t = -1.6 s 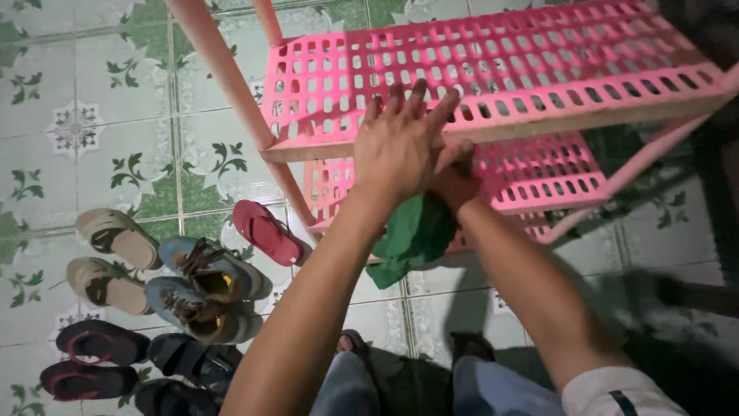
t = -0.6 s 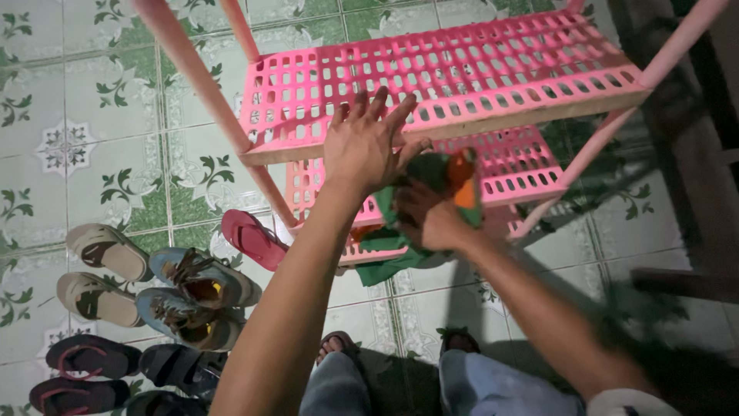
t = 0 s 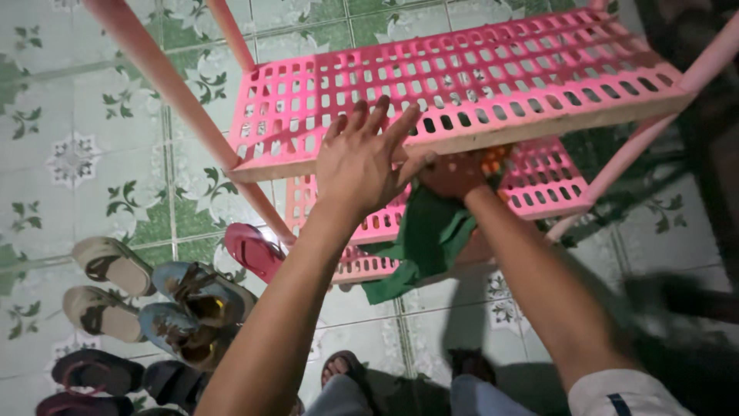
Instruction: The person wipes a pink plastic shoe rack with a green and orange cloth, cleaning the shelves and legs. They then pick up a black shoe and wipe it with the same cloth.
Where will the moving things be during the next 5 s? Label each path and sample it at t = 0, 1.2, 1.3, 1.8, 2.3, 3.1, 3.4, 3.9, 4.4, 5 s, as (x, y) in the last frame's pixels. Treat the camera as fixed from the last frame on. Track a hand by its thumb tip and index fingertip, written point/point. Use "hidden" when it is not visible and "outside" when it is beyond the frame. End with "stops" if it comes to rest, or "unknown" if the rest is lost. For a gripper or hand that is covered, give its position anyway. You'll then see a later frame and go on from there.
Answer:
green and orange cloth: (436, 222) (429, 217) (428, 217) (424, 223) (428, 221) (484, 207) (474, 214) (505, 211) stops
right hand: (415, 168)/(419, 142) (401, 246)/(395, 218) (398, 243)/(394, 216) (389, 165)/(380, 134) (399, 218)/(395, 187) (463, 135)/(477, 100) (444, 184)/(453, 148) (478, 171)/(501, 130) (527, 122)/(532, 116) (470, 187)/(488, 159)

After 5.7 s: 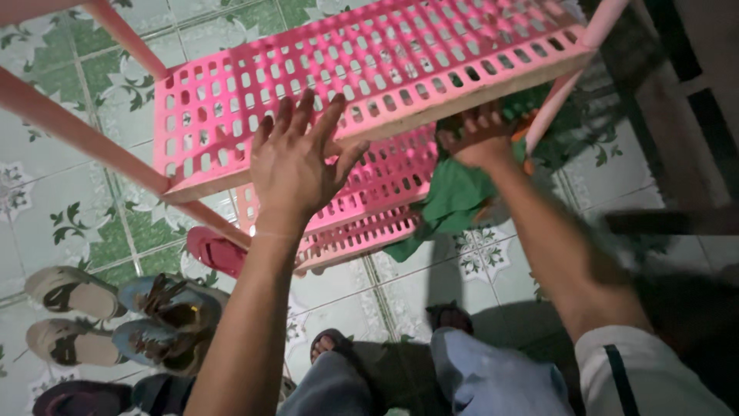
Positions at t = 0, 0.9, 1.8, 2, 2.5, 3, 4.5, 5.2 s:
green and orange cloth: (464, 185) (450, 187) (411, 189) (448, 180) (466, 186) (451, 185) (456, 187) (429, 192)
right hand: (444, 134)/(460, 95) (420, 115)/(425, 84) (400, 212)/(394, 184) (425, 190)/(434, 172) (449, 133)/(459, 99) (416, 205)/(426, 177) (426, 143)/(431, 106) (388, 158)/(388, 117)

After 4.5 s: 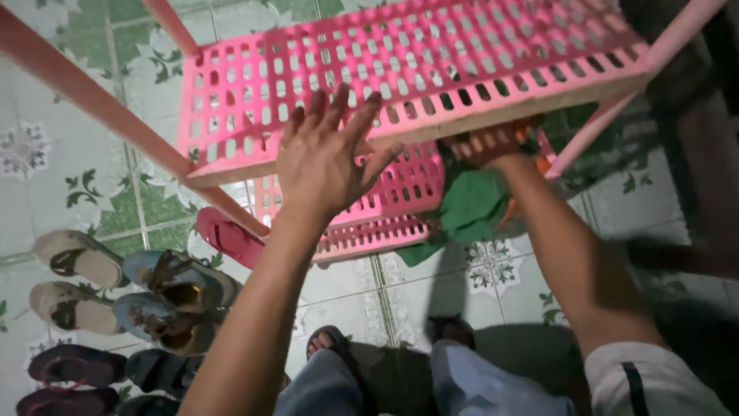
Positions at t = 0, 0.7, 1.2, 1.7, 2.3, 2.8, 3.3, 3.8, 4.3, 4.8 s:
green and orange cloth: (478, 194) (452, 198) (441, 192) (431, 202) (404, 220) (449, 196) (493, 180) (372, 225) (359, 203) (337, 202)
left hand: (397, 150)/(376, 97) (399, 144)/(379, 92) (397, 147)/(377, 93) (398, 145)/(380, 92) (399, 144)/(378, 92) (399, 149)/(378, 91) (396, 146)/(375, 91) (404, 145)/(379, 88) (229, 212)/(208, 193) (248, 197)/(230, 176)
right hand: (453, 146)/(461, 109) (413, 159)/(418, 117) (409, 208)/(408, 178) (401, 136)/(399, 109) (354, 174)/(346, 146) (438, 214)/(441, 182) (472, 212)/(478, 185) (330, 239)/(320, 203) (319, 233)/(320, 188) (303, 224)/(286, 196)

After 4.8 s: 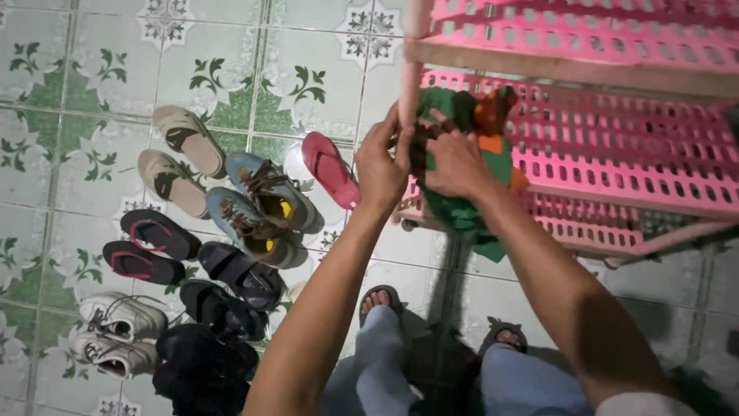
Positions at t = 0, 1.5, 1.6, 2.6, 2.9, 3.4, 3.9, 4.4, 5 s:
green and orange cloth: (466, 164) (464, 211) (460, 202) (434, 217) (452, 219) (453, 208) (430, 218) (437, 214) (433, 221)
left hand: (409, 128)/(401, 102) (429, 86)/(431, 81) (448, 94)/(434, 95) (435, 115)/(432, 97) (432, 109)/(425, 88) (433, 99)/(421, 78) (421, 106)/(416, 93) (415, 108)/(414, 95) (416, 113)/(411, 95)
right hand: (425, 173)/(417, 141) (444, 221)/(454, 190) (429, 220)/(436, 189) (410, 155)/(414, 133) (415, 191)/(416, 167) (423, 206)/(420, 185) (406, 174)/(415, 149) (404, 205)/(405, 183) (406, 183)/(414, 164)

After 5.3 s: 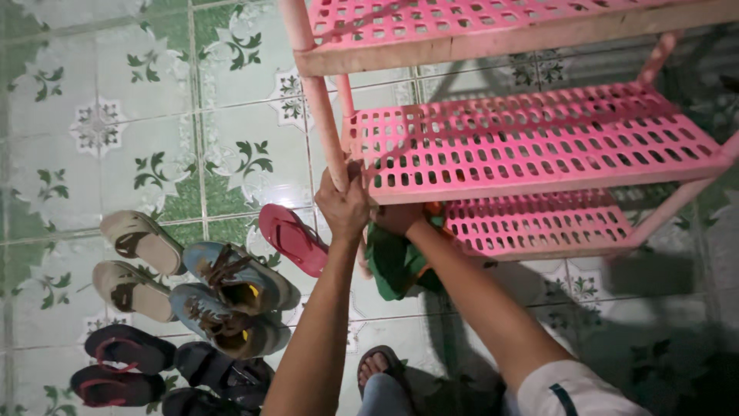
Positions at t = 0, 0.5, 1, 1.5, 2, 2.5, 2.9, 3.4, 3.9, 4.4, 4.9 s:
green and orange cloth: (400, 257) (442, 245) (439, 245) (449, 238) (423, 250) (443, 248) (434, 252) (440, 241) (446, 248) (437, 251) (444, 245)
left hand: (355, 172)/(347, 157) (349, 170)/(342, 156) (347, 169)/(340, 153) (349, 165)/(341, 151) (348, 164)/(340, 149) (347, 166)/(341, 155) (353, 167)/(346, 157) (352, 160)/(346, 146) (347, 163)/(339, 151) (344, 170)/(337, 150) (340, 159)/(338, 147)
right hand: (371, 206)/(369, 185) (431, 264)/(429, 245) (428, 265)/(425, 247) (424, 171)/(430, 155) (385, 226)/(385, 207) (427, 270)/(426, 252) (410, 203)/(412, 181) (411, 195)/(414, 171) (438, 277)/(432, 258) (407, 200)/(411, 175) (415, 215)/(418, 193)

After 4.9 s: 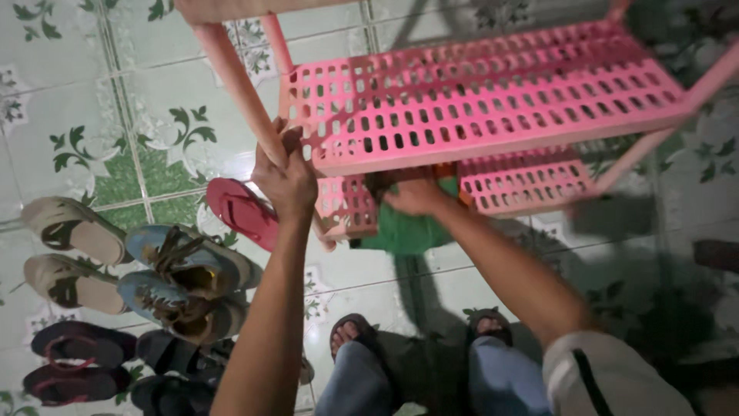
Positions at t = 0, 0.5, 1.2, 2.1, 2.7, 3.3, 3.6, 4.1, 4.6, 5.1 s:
green and orange cloth: (413, 220) (468, 205) (464, 201) (441, 218) (506, 194) (474, 205) (473, 204) (475, 203) (504, 201) (505, 206)
left hand: (291, 141)/(289, 128) (284, 146)/(245, 140) (469, 168)/(471, 101) (464, 169)/(484, 107) (462, 175)/(476, 109) (457, 156)/(485, 105) (460, 156)/(486, 106) (451, 162)/(476, 110) (474, 170)/(484, 106) (461, 177)/(477, 112)
right hand: (382, 193)/(384, 170) (444, 236)/(444, 208) (432, 228)/(433, 201) (401, 185)/(398, 147) (473, 209)/(478, 192) (445, 138)/(451, 122) (458, 125)/(466, 110) (447, 221)/(451, 193) (470, 138)/(481, 104) (472, 214)/(481, 195)

